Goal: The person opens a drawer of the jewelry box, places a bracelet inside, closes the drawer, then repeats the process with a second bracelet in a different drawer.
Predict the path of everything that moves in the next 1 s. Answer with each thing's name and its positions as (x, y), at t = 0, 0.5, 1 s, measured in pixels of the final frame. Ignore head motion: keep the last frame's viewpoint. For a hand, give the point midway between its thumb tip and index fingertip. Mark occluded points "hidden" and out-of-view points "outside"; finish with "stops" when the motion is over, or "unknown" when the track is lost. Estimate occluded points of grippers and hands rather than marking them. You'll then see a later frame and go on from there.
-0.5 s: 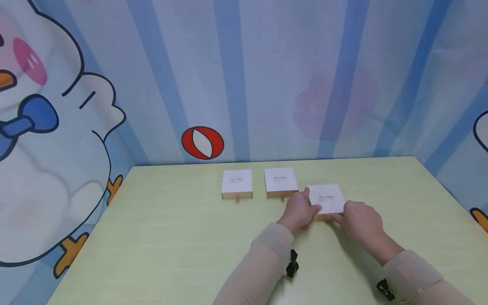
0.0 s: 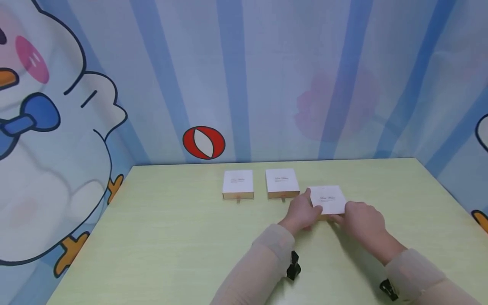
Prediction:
left hand: (308, 193) (317, 207) (318, 199)
right hand: (330, 216) (332, 211) (336, 203)

